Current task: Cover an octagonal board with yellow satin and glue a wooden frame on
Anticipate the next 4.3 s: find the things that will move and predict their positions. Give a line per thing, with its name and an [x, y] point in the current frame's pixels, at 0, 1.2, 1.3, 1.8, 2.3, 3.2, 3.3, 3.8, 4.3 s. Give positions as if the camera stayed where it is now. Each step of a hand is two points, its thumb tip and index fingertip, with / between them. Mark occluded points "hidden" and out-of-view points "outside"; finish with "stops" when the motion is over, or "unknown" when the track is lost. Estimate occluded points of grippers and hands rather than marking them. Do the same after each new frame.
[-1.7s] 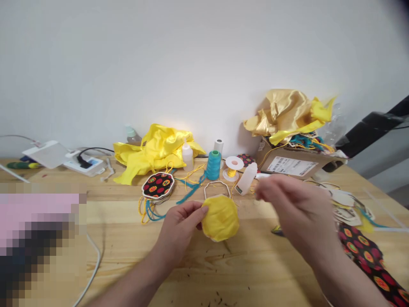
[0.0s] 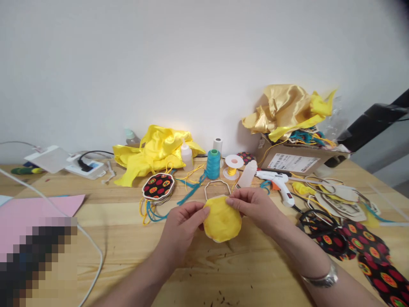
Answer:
yellow satin-covered octagonal board: [222, 219] [221, 215] [223, 211] [224, 205] [223, 205] [215, 201] [216, 200] [218, 205] [228, 219]
left hand: [212, 207]/[216, 208] [201, 196]/[217, 205] [207, 201]/[216, 209] [218, 211]/[220, 221] [216, 208]/[220, 222] [214, 207]/[213, 212] [214, 207]/[213, 212] [216, 210]/[216, 217] [225, 222]/[224, 231]
right hand: [225, 200]/[227, 206] [225, 198]/[230, 205] [227, 194]/[230, 200] [230, 189]/[232, 196] [230, 190]/[232, 196] [216, 216]/[228, 223] [216, 214]/[228, 222] [226, 192]/[228, 203] [223, 202]/[227, 208]

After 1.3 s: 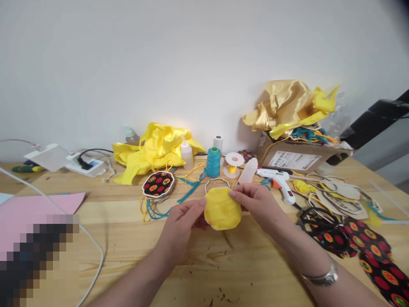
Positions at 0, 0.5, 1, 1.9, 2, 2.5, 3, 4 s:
yellow satin-covered octagonal board: [223, 209] [224, 203] [224, 203] [215, 199] [216, 198] [218, 203] [228, 217] [220, 206]
left hand: [207, 199]/[216, 207] [218, 209]/[220, 219] [216, 206]/[220, 220] [214, 205]/[213, 210] [214, 205]/[213, 210] [216, 208]/[216, 215] [225, 220]/[224, 229] [216, 211]/[219, 205]
right hand: [228, 192]/[230, 198] [230, 187]/[232, 194] [230, 188]/[232, 194] [216, 214]/[228, 221] [216, 212]/[228, 220] [226, 190]/[228, 201] [223, 200]/[227, 206] [236, 187]/[228, 187]

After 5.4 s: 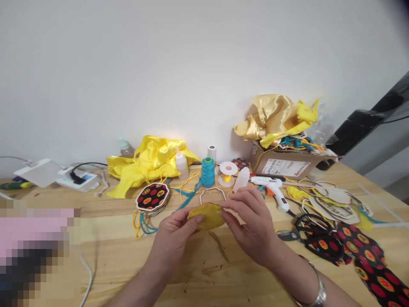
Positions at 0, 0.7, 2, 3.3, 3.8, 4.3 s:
yellow satin-covered octagonal board: [207, 217] [205, 217] [202, 215] [198, 210] [199, 211] [198, 214]
large translucent glue squeeze bottle: [241, 180] [241, 180] [241, 180] [244, 181] [257, 204] [272, 229]
left hand: [205, 216]/[206, 206] [206, 214]/[208, 207] [197, 210]/[203, 203] [192, 206]/[197, 197] [194, 207]/[199, 199] [197, 208]/[202, 201]
right hand: [224, 210]/[222, 207] [220, 215]/[217, 217] [254, 186]/[249, 181] [251, 204]/[234, 166] unknown

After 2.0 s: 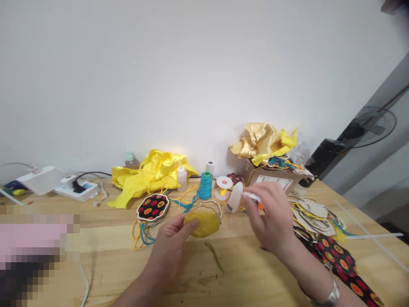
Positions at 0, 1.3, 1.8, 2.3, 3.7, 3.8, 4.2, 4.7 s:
large translucent glue squeeze bottle: [235, 197] [239, 193] [249, 211] [259, 233] [234, 252] [235, 252] [238, 251] [242, 248]
right hand: [247, 198]/[242, 194] [245, 210]/[232, 181] unknown

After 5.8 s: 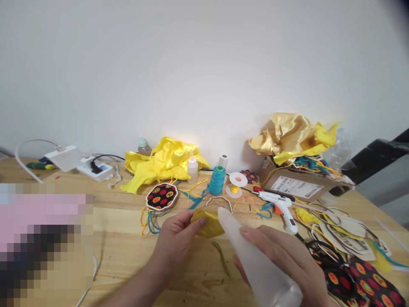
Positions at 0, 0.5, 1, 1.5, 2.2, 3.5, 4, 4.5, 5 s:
large translucent glue squeeze bottle: [258, 263] [260, 260] [256, 263] [260, 261] [261, 260] [259, 189] [255, 192] stops
left hand: [212, 218]/[213, 215] [210, 215]/[211, 211] [212, 220]/[214, 218] [210, 214]/[211, 209] [206, 212]/[208, 208] [208, 215]/[210, 208] [209, 216]/[212, 208] [211, 221]/[213, 218] [209, 223]/[213, 218]
right hand: [250, 255]/[245, 231] [251, 250]/[248, 229] [249, 259]/[241, 234] [251, 245]/[244, 229] [253, 245]/[248, 227] [253, 193]/[256, 184] [248, 195]/[252, 194] outside/[196, 259] outside/[200, 232]

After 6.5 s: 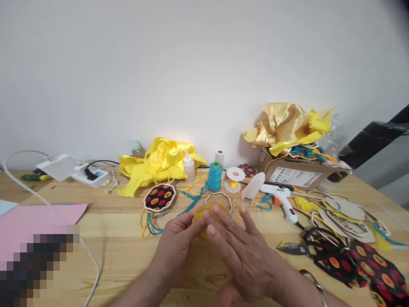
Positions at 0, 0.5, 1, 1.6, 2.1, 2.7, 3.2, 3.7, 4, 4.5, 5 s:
yellow satin-covered octagonal board: [209, 218] [205, 222] [215, 226] [209, 214] [206, 218] [209, 217] [207, 213] [205, 215] [207, 216] [219, 218] [212, 231]
left hand: [210, 220]/[214, 215] [212, 221]/[217, 215] [213, 220]/[216, 215] [204, 213]/[207, 205] [206, 213]/[209, 208] [206, 211]/[208, 206] [204, 212]/[206, 205] [202, 208]/[204, 201] [203, 209]/[207, 204] [213, 227]/[216, 217] [214, 220]/[218, 210]
right hand: [215, 297]/[208, 228] [211, 292]/[205, 224] [219, 264]/[229, 195] [201, 303]/[197, 230] [202, 278]/[207, 214] [219, 229]/[244, 184] outside/[196, 229] [204, 273]/[207, 212] [214, 247]/[228, 192] [212, 302]/[198, 229] [215, 279]/[207, 212]

